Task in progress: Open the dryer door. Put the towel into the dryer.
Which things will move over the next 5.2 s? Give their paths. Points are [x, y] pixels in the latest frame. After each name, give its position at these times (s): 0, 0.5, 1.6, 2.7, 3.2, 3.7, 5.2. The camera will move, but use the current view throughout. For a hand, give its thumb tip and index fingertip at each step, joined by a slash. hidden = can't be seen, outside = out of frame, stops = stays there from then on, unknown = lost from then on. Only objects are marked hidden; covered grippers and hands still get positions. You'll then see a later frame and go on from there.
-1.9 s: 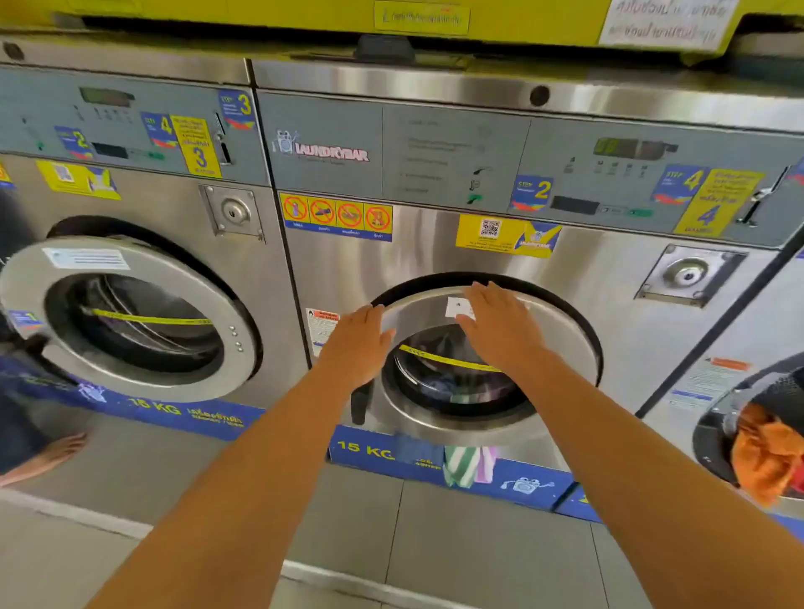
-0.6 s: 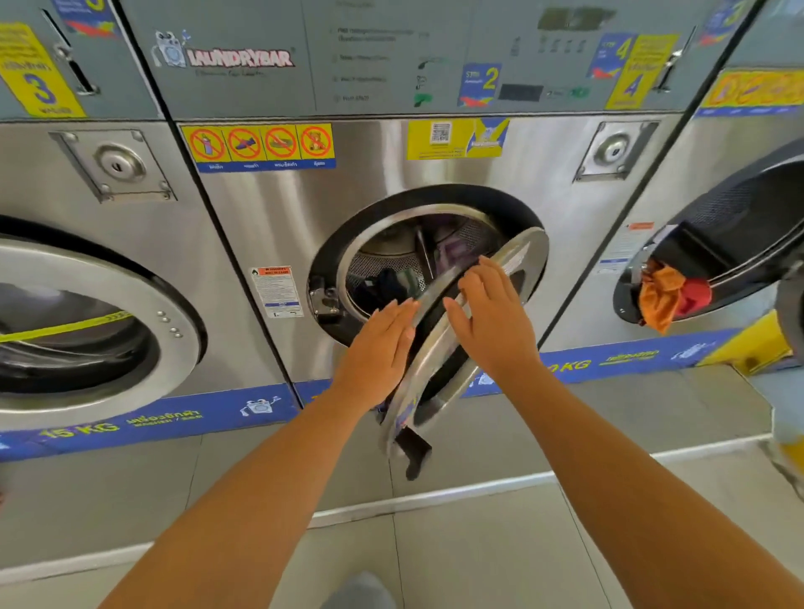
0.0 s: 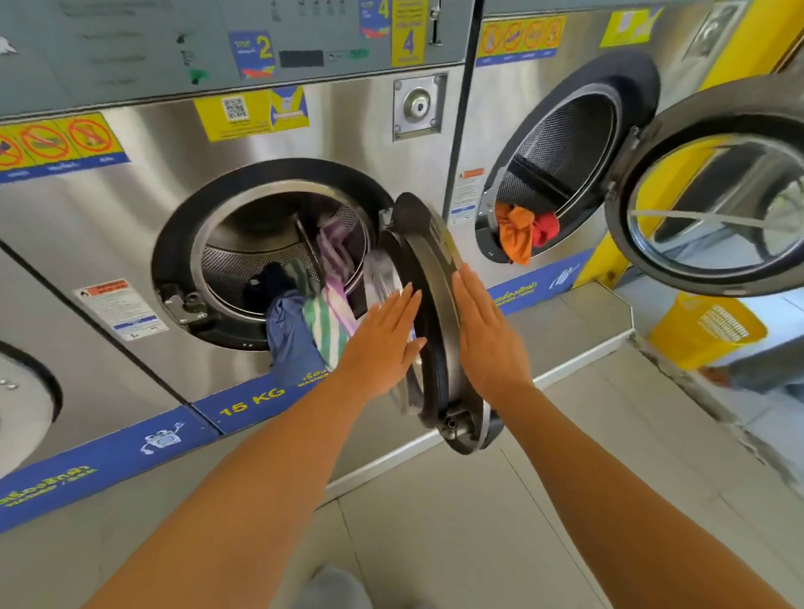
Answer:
round steel dryer door with glass window: [431, 323] [465, 306] [503, 287] [428, 293] stops
dark blue cloth: [286, 329] [286, 329] [286, 329] [277, 296] [279, 312] [280, 306] [274, 256]
green and white striped towel: [322, 324] [322, 324] [322, 324] [322, 324] [321, 322] [324, 325] [297, 306]
left hand: [421, 337]/[414, 292] [450, 290]/[449, 258] [399, 290]/[392, 260] [300, 326]/[292, 300] [293, 335]/[291, 310] [263, 279]/[257, 275] [263, 274]/[255, 268]
right hand: [470, 323]/[461, 274] [499, 292]/[525, 252] [426, 284]/[446, 254] [319, 317]/[315, 289] [320, 317]/[318, 300] [323, 317]/[321, 301] [331, 278]/[326, 274]

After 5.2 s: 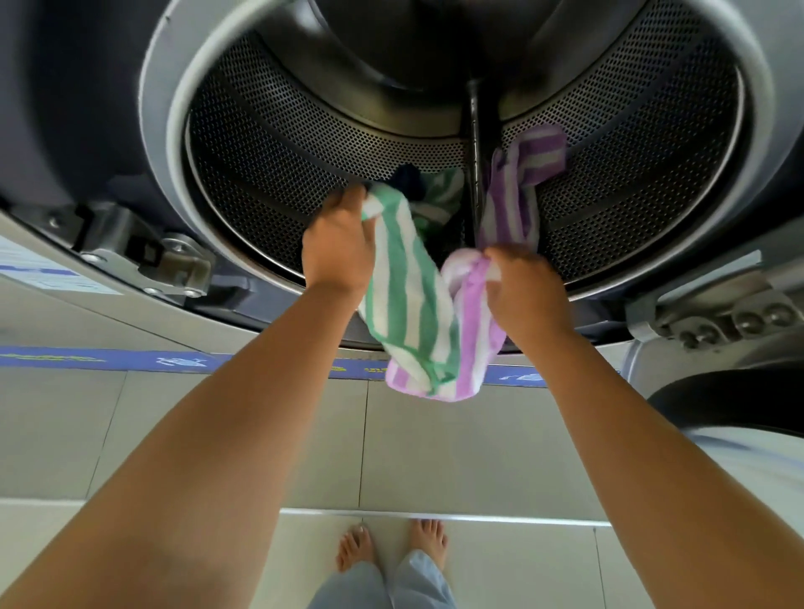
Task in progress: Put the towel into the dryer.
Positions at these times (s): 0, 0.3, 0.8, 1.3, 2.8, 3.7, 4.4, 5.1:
dark blue cloth: [406, 183] [406, 183] [406, 183] [380, 216] [313, 185] [347, 216] stops
green and white striped towel: [408, 283] [424, 259] [450, 245] [431, 233] [426, 181] [431, 186] [435, 201] [435, 201]
purple and white striped towel: [496, 257] [521, 217] [515, 191] [536, 214] [536, 214] [533, 208] [534, 203] [541, 208]
left hand: [368, 214]/[358, 191] [350, 213]/[347, 185] [430, 207]/[412, 186] [377, 246]/[363, 203] [348, 224]/[340, 191] [455, 255]/[465, 204] [406, 253]/[424, 219] [416, 276]/[406, 227]
right hand: [500, 273]/[491, 255] [576, 148]/[569, 117] [521, 206]/[531, 188] [422, 286]/[416, 243] [418, 232]/[413, 196] [504, 244]/[525, 194] [496, 248]/[497, 215] [503, 288]/[509, 249]

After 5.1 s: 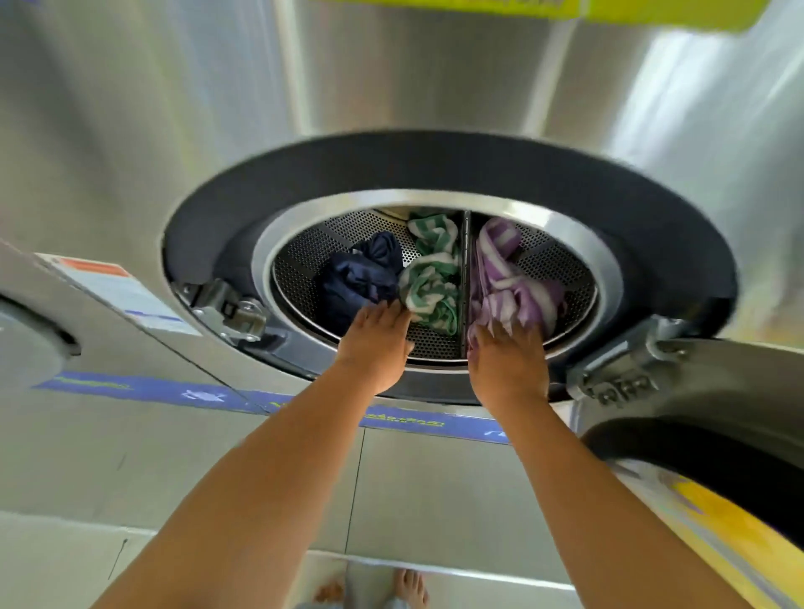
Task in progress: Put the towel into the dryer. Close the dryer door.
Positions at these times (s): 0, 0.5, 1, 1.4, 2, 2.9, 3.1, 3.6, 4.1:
round steel dryer door with glass window: [710, 477] [710, 477] outside outside hidden outside outside [421, 516] [399, 354]
left hand: [410, 338]/[406, 302] [395, 488]/[387, 410] outside outside unknown
right hand: [474, 351]/[481, 323] [532, 495]/[563, 428] outside unknown

